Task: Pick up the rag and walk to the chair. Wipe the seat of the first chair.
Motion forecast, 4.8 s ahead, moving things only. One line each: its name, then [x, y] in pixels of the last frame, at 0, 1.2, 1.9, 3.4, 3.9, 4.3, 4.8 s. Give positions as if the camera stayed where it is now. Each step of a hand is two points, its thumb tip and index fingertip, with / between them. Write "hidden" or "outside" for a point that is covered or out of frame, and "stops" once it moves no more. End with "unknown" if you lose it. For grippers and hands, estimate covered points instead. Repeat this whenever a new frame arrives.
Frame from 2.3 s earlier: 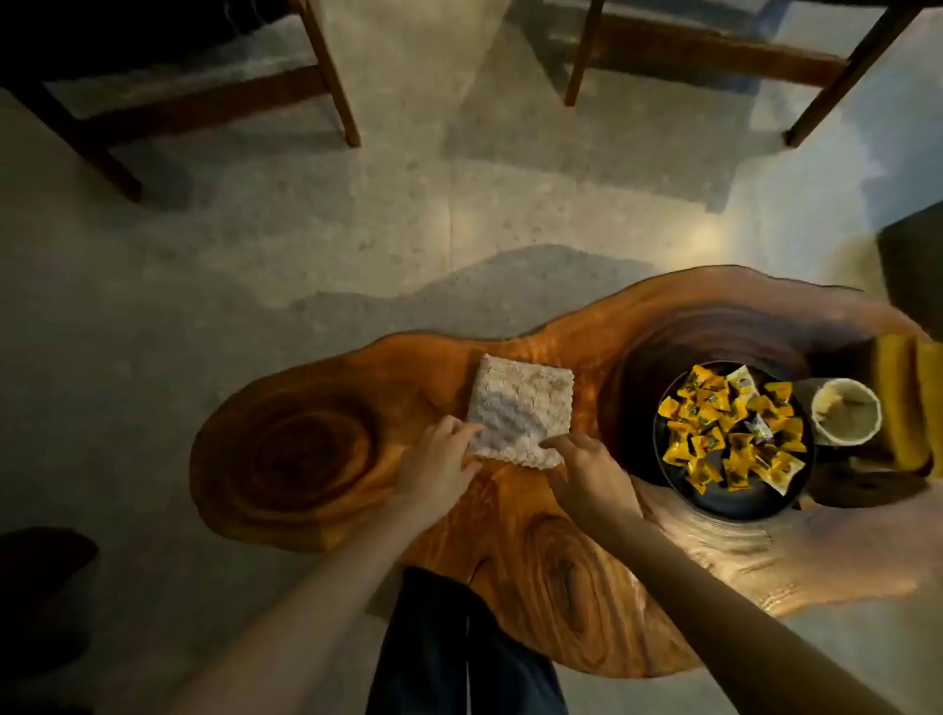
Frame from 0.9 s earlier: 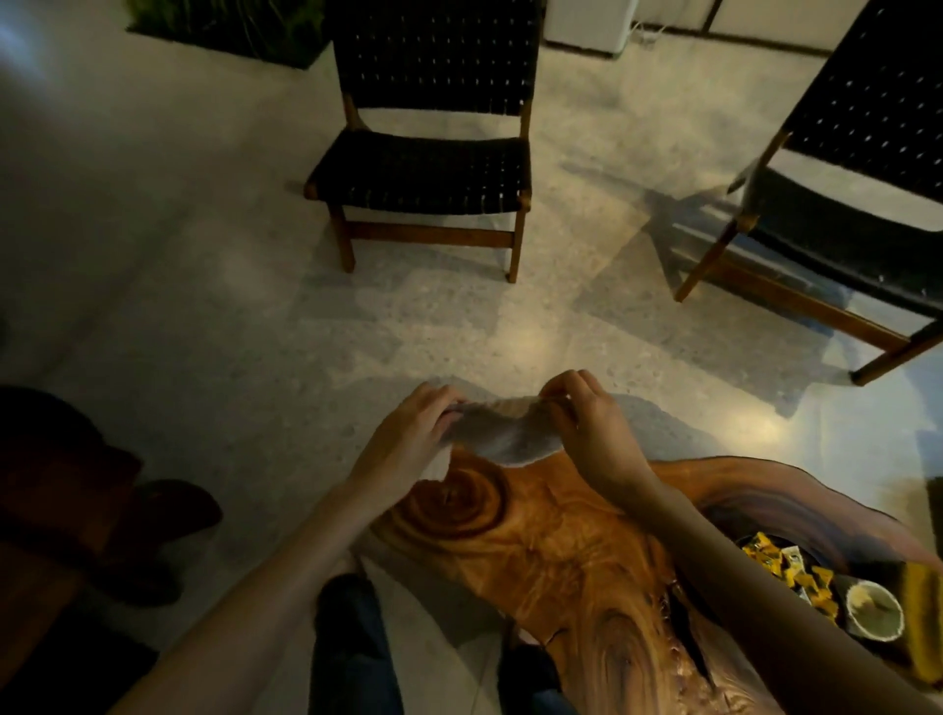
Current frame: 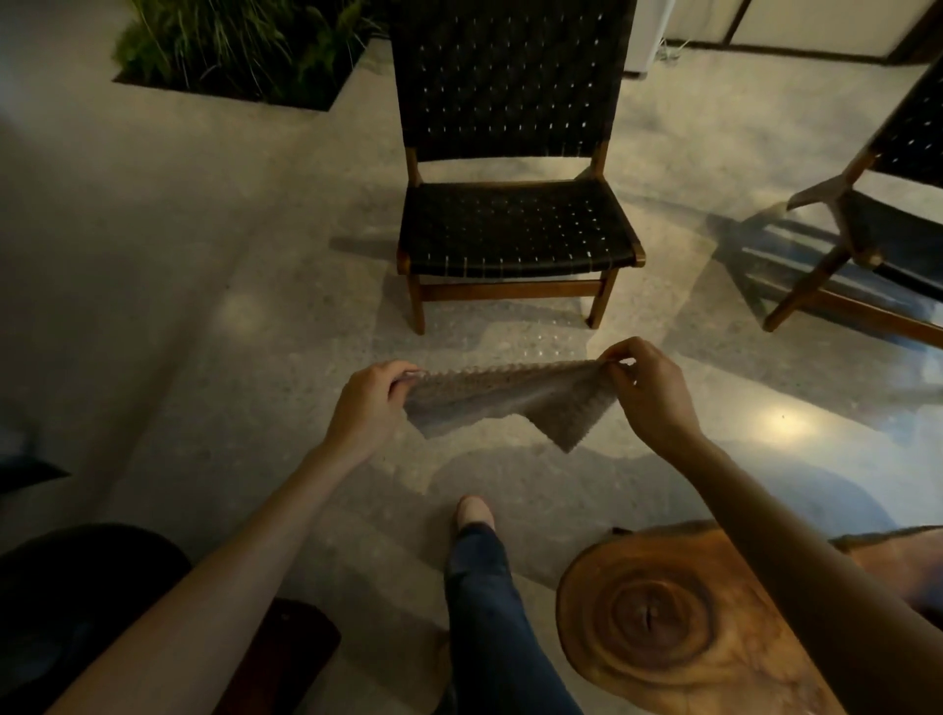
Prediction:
light grey fluffy rag: [510, 398] [448, 204] [462, 246] [430, 231] [433, 205] [440, 193] [433, 214]
left hand: [408, 373]/[416, 364] [399, 212]/[409, 210] [432, 218]/[427, 204] [402, 216]/[403, 205] [406, 204]/[405, 194] [411, 196]/[408, 188] [404, 203]/[406, 195]
right hand: [611, 359]/[600, 355] [495, 227]/[493, 224] [498, 231]/[502, 226] [407, 228]/[412, 214] [415, 197]/[418, 187] [422, 183]/[427, 176] [418, 207]/[415, 196]

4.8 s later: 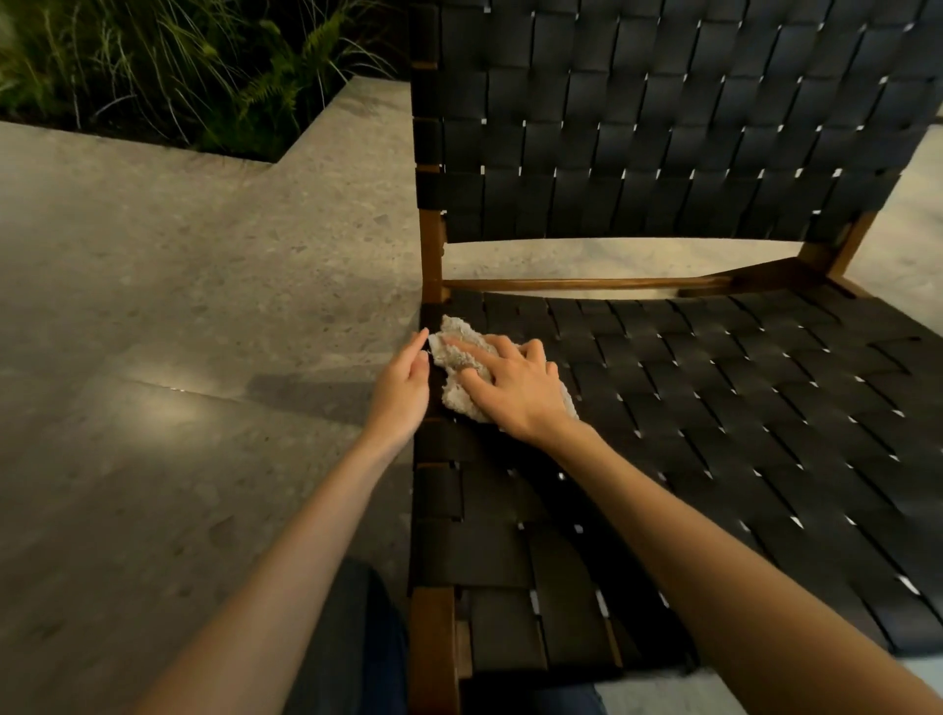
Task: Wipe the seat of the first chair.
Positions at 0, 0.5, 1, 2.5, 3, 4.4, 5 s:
light grey fluffy rag: [498, 376] [532, 562] [572, 469] [651, 521] [678, 446] [766, 520] [833, 475]
left hand: [423, 351]/[426, 326] [443, 396]/[449, 363] [475, 382]/[472, 348] [532, 401]/[525, 359] [552, 392]/[544, 354] [627, 412]/[615, 377] [682, 423]/[667, 384]
right hand: [462, 364]/[451, 330] [467, 558]/[455, 477] [519, 459]/[513, 403] [600, 512]/[582, 448] [622, 433]/[622, 387] [705, 503]/[689, 452] [769, 453]/[763, 410]

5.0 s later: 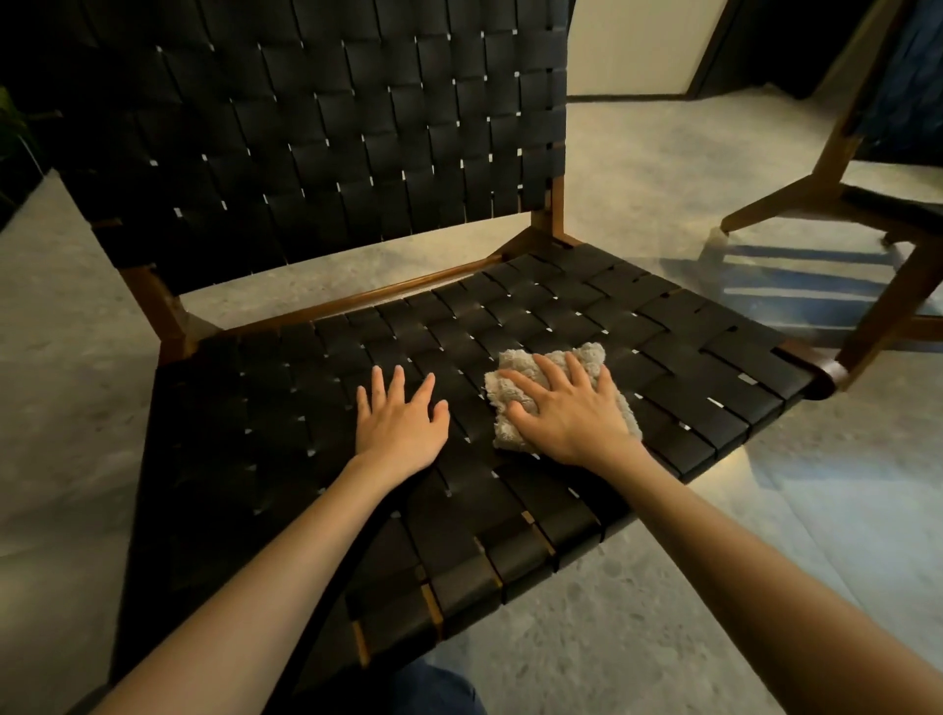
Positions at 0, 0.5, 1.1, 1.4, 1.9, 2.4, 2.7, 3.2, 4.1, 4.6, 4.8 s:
light grey fluffy rag: [560, 397] [464, 309] [491, 308] [558, 370] [678, 395] [556, 309] [533, 274] [564, 272] [789, 351] [718, 415] [694, 439]
left hand: [443, 397]/[429, 366] [441, 352]/[419, 323] [441, 343]/[426, 314] [460, 370]/[448, 339] [517, 386]/[506, 356] [500, 347]/[485, 315] [493, 330]/[484, 300] [492, 332]/[484, 305] [566, 425]/[566, 393] [529, 471]/[536, 437] [504, 489]/[510, 450]
right hand: [508, 398]/[504, 361] [430, 310]/[424, 286] [459, 310]/[456, 282] [514, 367]/[512, 335] [622, 382]/[633, 345] [515, 306]/[518, 280] [499, 271]/[502, 253] [532, 267]/[537, 249] [771, 343]/[794, 320] [699, 412]/[720, 384] [664, 435]/[672, 399]

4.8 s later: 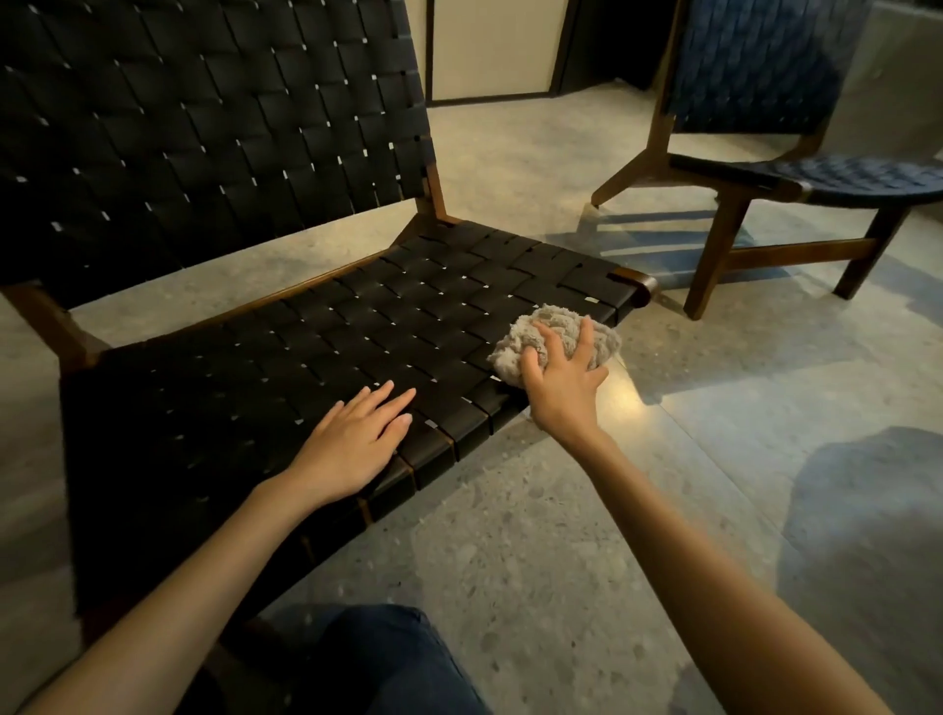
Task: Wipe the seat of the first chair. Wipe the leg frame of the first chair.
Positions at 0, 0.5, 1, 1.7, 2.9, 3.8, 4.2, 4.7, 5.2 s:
light grey fluffy rag: [553, 346] [496, 396] [374, 475] [190, 608] [448, 438] [627, 294] [635, 317] [582, 449] [502, 512]
left hand: [409, 411]/[413, 384] [351, 446]/[359, 414] [201, 495]/[214, 460] [89, 569]/[101, 518] [363, 467]/[351, 426] [530, 394]/[514, 351] [533, 398]/[522, 347] [558, 459]/[536, 411] [489, 488]/[476, 462]
right hand: [528, 346]/[534, 322] [481, 391]/[465, 356] [366, 477]/[360, 450] [175, 669]/[134, 586] [443, 476]/[426, 419] [632, 273]/[629, 264] [639, 312]/[655, 280] [595, 423]/[597, 402] [499, 510]/[493, 504]

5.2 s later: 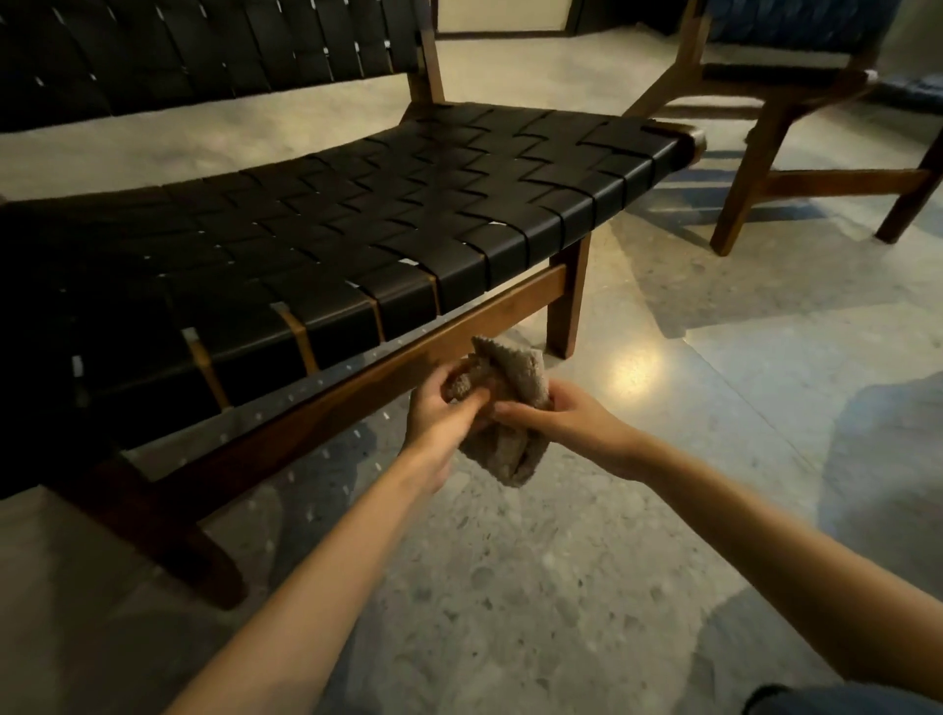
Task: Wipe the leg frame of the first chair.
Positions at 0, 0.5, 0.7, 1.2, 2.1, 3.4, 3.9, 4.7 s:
light grey fluffy rag: [500, 408] [465, 375] [468, 340] [489, 312] [350, 398] [511, 302] [493, 316] [491, 323]
left hand: [485, 382]/[470, 355] [380, 378]/[375, 370] [423, 358]/[395, 314] [479, 331]/[480, 281] [330, 431]/[320, 372] [502, 315]/[505, 265] [460, 334]/[466, 306] [465, 327]/[448, 342]
right hand: [496, 397]/[489, 395] [537, 332]/[531, 337] [514, 308]/[524, 301] [494, 322]/[494, 285] [361, 403]/[365, 359] [513, 306]/[525, 275] [513, 303]/[506, 283] [509, 299]/[538, 307]

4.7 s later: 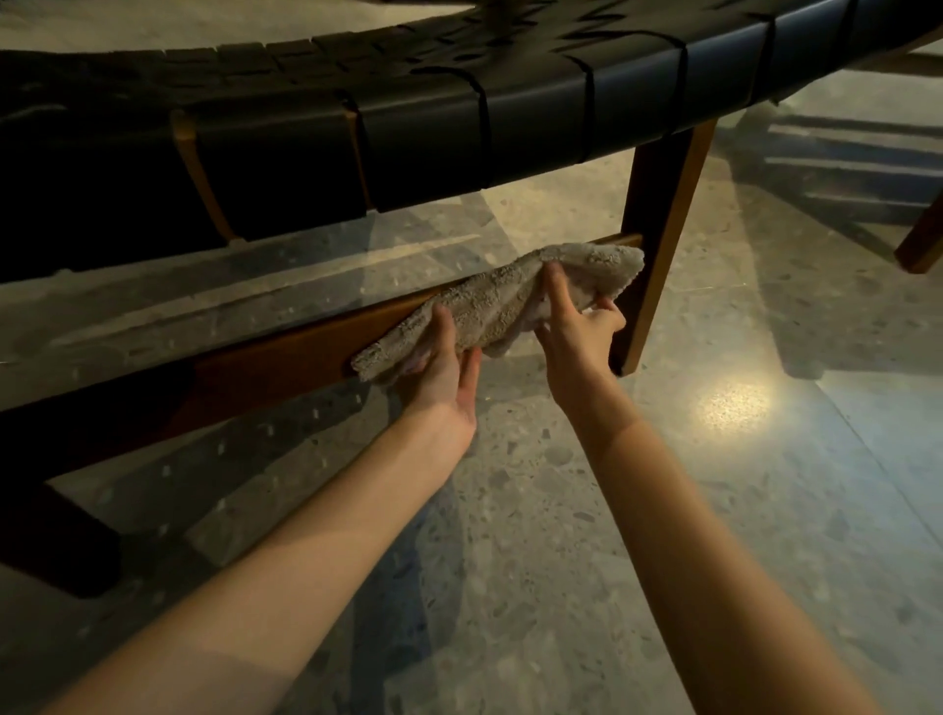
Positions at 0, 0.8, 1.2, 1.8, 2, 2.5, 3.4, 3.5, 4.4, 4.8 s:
light grey fluffy rag: [504, 304] [523, 300] [317, 366] [42, 487] outside outside outside outside [22, 560] [21, 549]
left hand: [450, 301]/[438, 320] [476, 306]/[484, 314] [228, 372]/[245, 385] outside outside outside outside outside [8, 573]/[14, 574] outside
right hand: [537, 272]/[587, 293] [566, 257]/[554, 271] [365, 323]/[371, 333] [95, 435]/[154, 388] outside outside outside outside [38, 577]/[28, 564] [59, 559]/[61, 552]

